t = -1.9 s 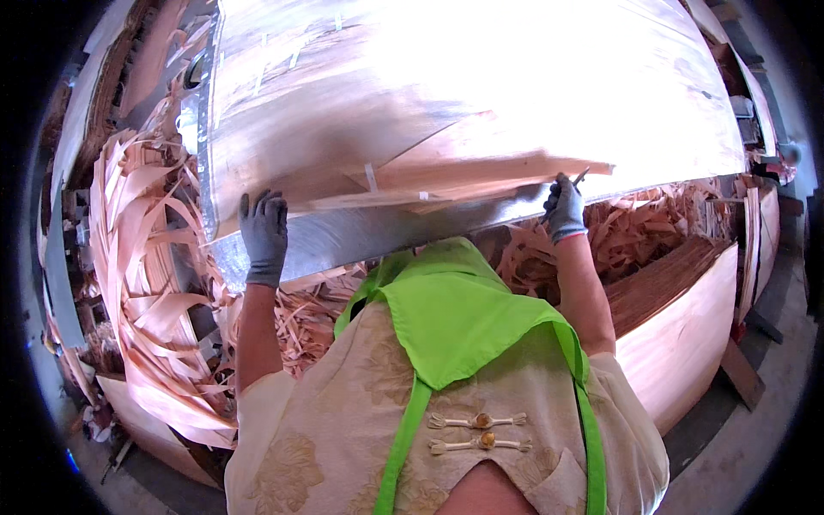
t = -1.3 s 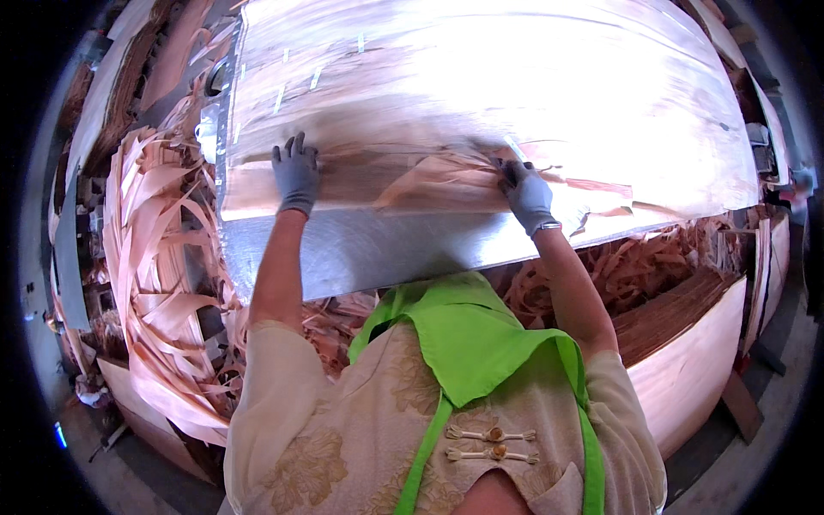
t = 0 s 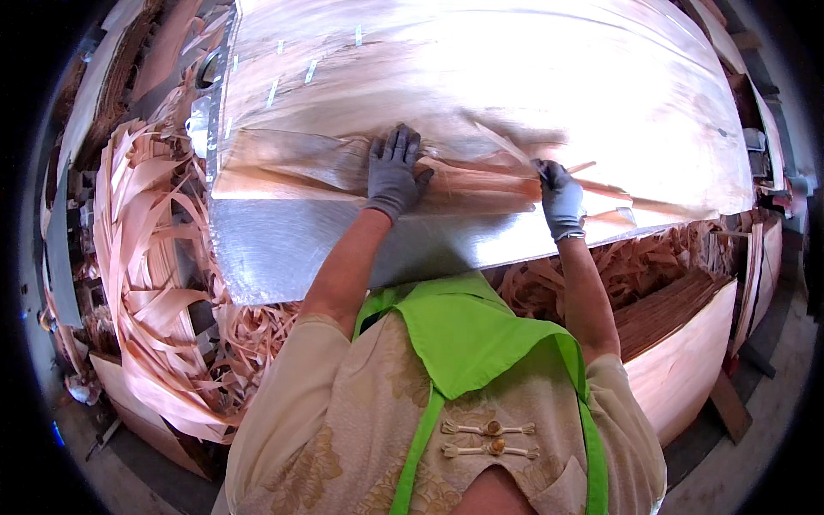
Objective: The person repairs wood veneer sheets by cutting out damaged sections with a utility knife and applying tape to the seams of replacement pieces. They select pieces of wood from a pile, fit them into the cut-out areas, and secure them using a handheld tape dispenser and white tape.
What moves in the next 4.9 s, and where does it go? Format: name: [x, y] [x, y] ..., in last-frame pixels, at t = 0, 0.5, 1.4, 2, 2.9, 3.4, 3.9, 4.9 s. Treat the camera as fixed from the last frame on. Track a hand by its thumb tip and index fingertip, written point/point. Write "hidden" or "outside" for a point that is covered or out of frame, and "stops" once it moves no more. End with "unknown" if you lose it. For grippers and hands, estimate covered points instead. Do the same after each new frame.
black utility knife: [542, 173] [659, 253] [631, 289] [634, 214] [636, 272] [635, 242] [662, 230] [436, 234]
large pale veneer sheet: [470, 98] [470, 98] [470, 98] [470, 98] [470, 98] [565, 92] [508, 94] [66, 373]
ragged veneer offcut: [483, 191] [489, 192] [543, 231] [562, 235] [622, 280] [622, 280] hidden hidden
thin veneer sliver: [509, 145] [657, 229] [568, 332] hidden hidden hidden hidden hidden
left hand: [429, 170]/[416, 133] [377, 162]/[362, 130] [426, 146]/[424, 142] [418, 146]/[414, 143] [418, 223]/[420, 205] [335, 233]/[322, 207] [312, 262]/[300, 243] [307, 322]/[277, 309]
right hand: [548, 174]/[545, 165] [654, 246]/[661, 240] [625, 281]/[624, 280] [636, 195]/[633, 199] [632, 275]/[631, 277] [638, 238]/[630, 238] [655, 225]/[654, 229] [426, 241]/[426, 236]

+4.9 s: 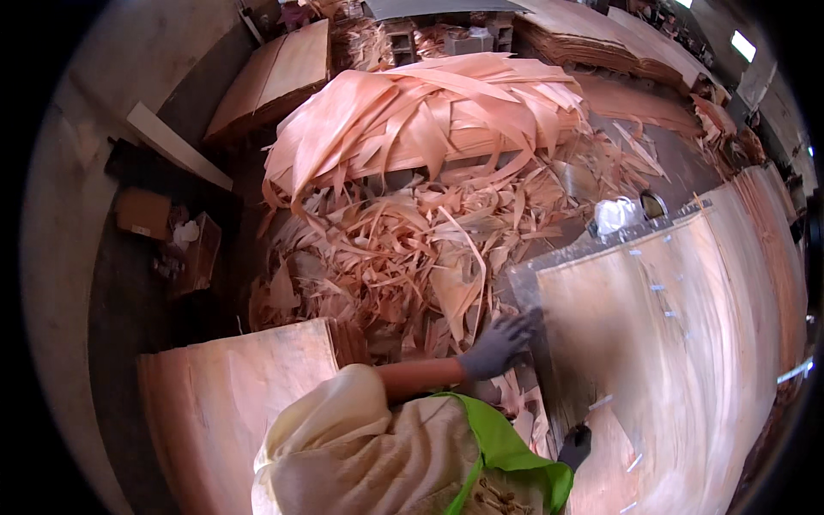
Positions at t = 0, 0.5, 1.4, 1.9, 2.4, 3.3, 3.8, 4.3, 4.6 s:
black utility knife: [579, 435] [540, 290] [424, 83] [406, 55] [415, 23] hidden hidden hidden hidden
long pink veneer piece: hidden hidden [426, 69] [379, 70] [385, 43] [613, 143] [658, 187] [524, 497] outside
wide folded pink veneer pieces: [337, 122] [337, 122] [345, 102] [337, 95] [326, 66] [338, 96] [341, 91] [377, 62] hidden
left hand: [521, 358]/[534, 331] [385, 257]/[378, 247] [363, 140]/[370, 145] [371, 138]/[363, 136] [328, 92]/[317, 97] [355, 98]/[345, 94] [385, 97]/[385, 94] [554, 256]/[585, 230] [570, 381]/[613, 377]
right hand: [573, 430]/[574, 428] [530, 293]/[531, 292] [423, 91]/[429, 74] [408, 56]/[409, 54] [415, 23]/[417, 21] [725, 170]/[723, 169] [750, 201]/[762, 203] unknown

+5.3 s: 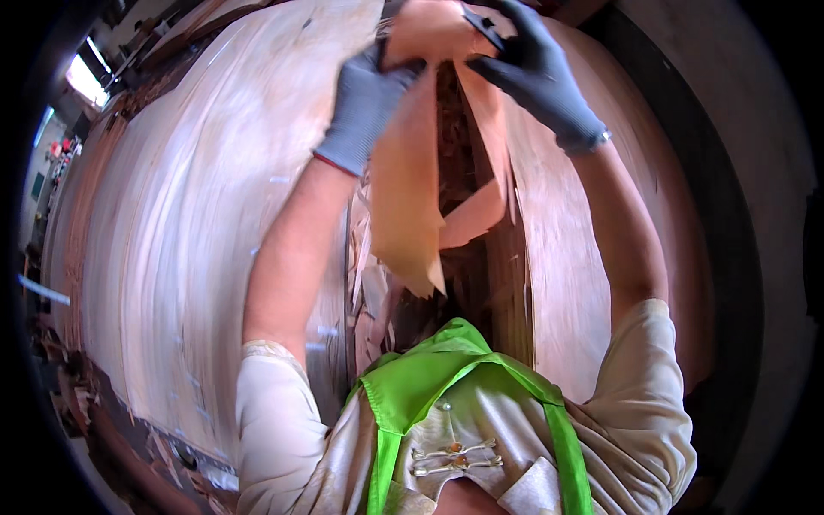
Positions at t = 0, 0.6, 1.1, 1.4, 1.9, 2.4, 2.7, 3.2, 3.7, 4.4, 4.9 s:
black utility knife: [487, 31] [494, 131] [473, 38] [454, 4] outside outside [335, 10] [334, 14] [314, 14] [290, 47] [319, 19]
long pink veneer piece: [418, 116] outside outside outside outside [279, 48] [286, 73] [290, 70] [282, 93] stops
left hand: [423, 64]/[406, 42] outside unknown
right hand: [487, 49]/[495, 1] [484, 126]/[483, 130] [479, 28]/[476, 35] outside/[443, 1] outside outside [323, 9]/[327, 10] [324, 17]/[328, 18] [319, 14]/[314, 17] [290, 44]/[290, 48] [320, 16]/[319, 20]

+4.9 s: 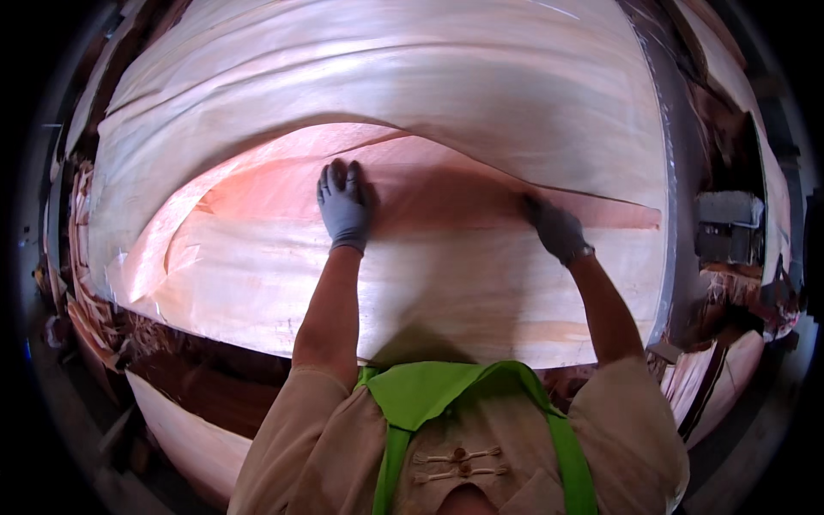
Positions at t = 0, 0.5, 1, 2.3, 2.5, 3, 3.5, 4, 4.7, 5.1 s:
black utility knife: [530, 205] [458, 201] [386, 184] [592, 200] [610, 195] [551, 235] [515, 174] [513, 179] [542, 297] [528, 468]
long pink veneer piece: [322, 170] [322, 170] [322, 170] [354, 158] [343, 162] [262, 174] [198, 198] [126, 191] [186, 255] [186, 255]
oval pink veneer patch: hidden hidden hidden hidden hidden [472, 189] [454, 172] [452, 179] [461, 189] [461, 189]
left hand: [365, 184]/[355, 161] [366, 179]/[348, 156] [364, 177]/[349, 152] [386, 196]/[389, 171] [385, 198]/[389, 169] [391, 197]/[387, 172] [254, 161]/[239, 128] [99, 215]/[91, 211] [339, 268]/[339, 239] [545, 345]/[567, 327]
right hand: [534, 208]/[537, 204] [462, 212]/[457, 189] [397, 195]/[400, 181] [599, 206]/[589, 194] [615, 205]/[612, 197] [540, 251]/[542, 252] [503, 189]/[512, 188] [505, 194]/[514, 188] [535, 314]/[539, 309] [525, 465]/[519, 465]

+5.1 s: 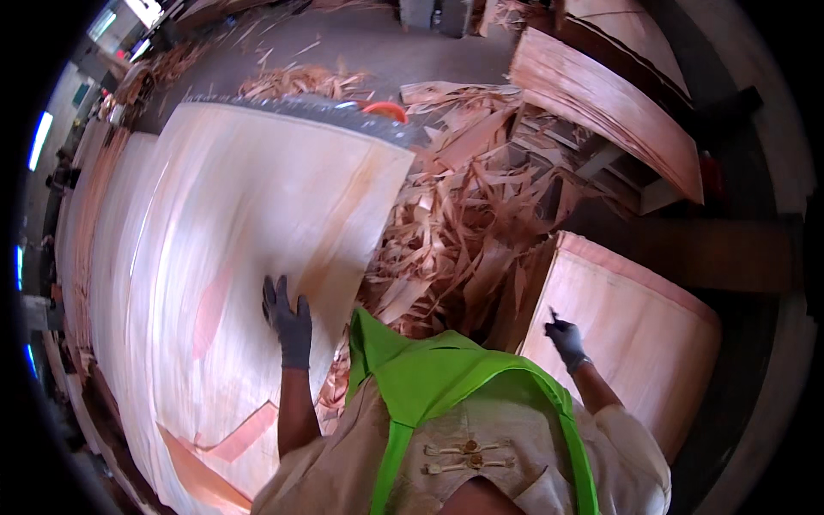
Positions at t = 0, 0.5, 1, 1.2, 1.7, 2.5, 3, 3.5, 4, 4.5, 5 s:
black utility knife: [555, 321] [572, 263] [417, 92] [370, 103] [360, 106] [384, 68] [403, 41] [360, 89] [368, 119] [364, 107] [403, 214]
white tape strip: hidden hidden hidden hidden hidden hidden [413, 73] [360, 115] [385, 142] [547, 279] [421, 219]
left hand: [300, 298]/[282, 277] [368, 196]/[359, 173] [326, 175]/[311, 163] [319, 222]/[299, 214] [358, 116]/[339, 111] [379, 22]/[371, 16] [424, 106]/[423, 106] [387, 141]/[392, 153] [402, 149]/[406, 162] [545, 331]/[549, 330] [420, 226]/[429, 237]
right hand: [545, 324]/[544, 330] [560, 261]/[557, 259] [416, 99]/[413, 93] [371, 110]/[366, 103] [364, 109]/[364, 110] [421, 14]/[426, 15] [403, 45]/[403, 44] [345, 84]/[352, 93] [374, 128]/[376, 133] [356, 110]/[353, 112] [424, 212]/[412, 231]

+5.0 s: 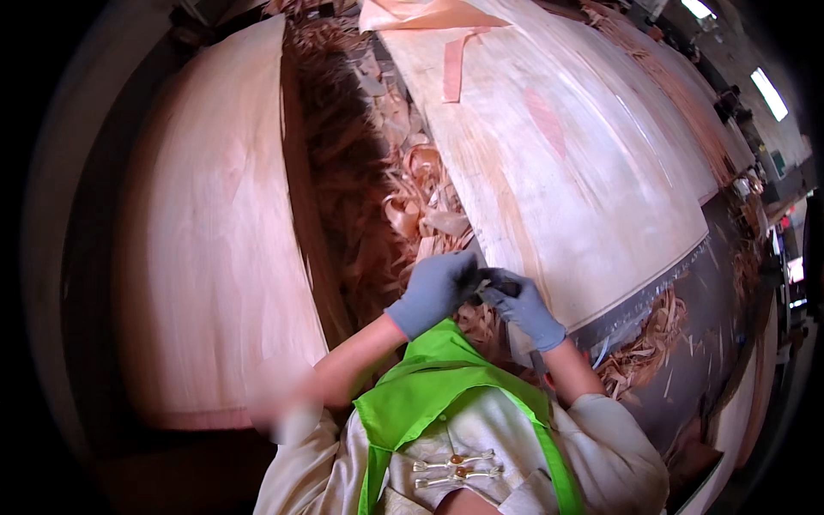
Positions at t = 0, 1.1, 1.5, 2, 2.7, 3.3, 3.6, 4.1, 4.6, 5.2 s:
black utility knife: [497, 281] [523, 108] [528, 115] [555, 150] [559, 192] [528, 172] [512, 157] [526, 173] [494, 144] hidden
white tape strip: [482, 286] [501, 113] [491, 119] [504, 140] [501, 167] [486, 158] [500, 144] [487, 147] [519, 144] hidden
left hand: [478, 277]/[465, 274] [492, 83]/[505, 83] [516, 96]/[529, 100] [540, 116]/[551, 121] [554, 163]/[565, 174] [555, 168]/[563, 180] [559, 138]/[571, 144] [531, 136]/[535, 141] [530, 122]/[545, 127] [399, 41]/[410, 25]
right hand: [484, 295]/[478, 277] [521, 98]/[518, 101] [528, 108]/[523, 110] [556, 140]/[555, 144] [561, 183]/[559, 189] [540, 169]/[534, 166] [522, 153]/[518, 152] [532, 157]/[534, 173] [504, 143]/[505, 144] [377, 68]/[377, 76]

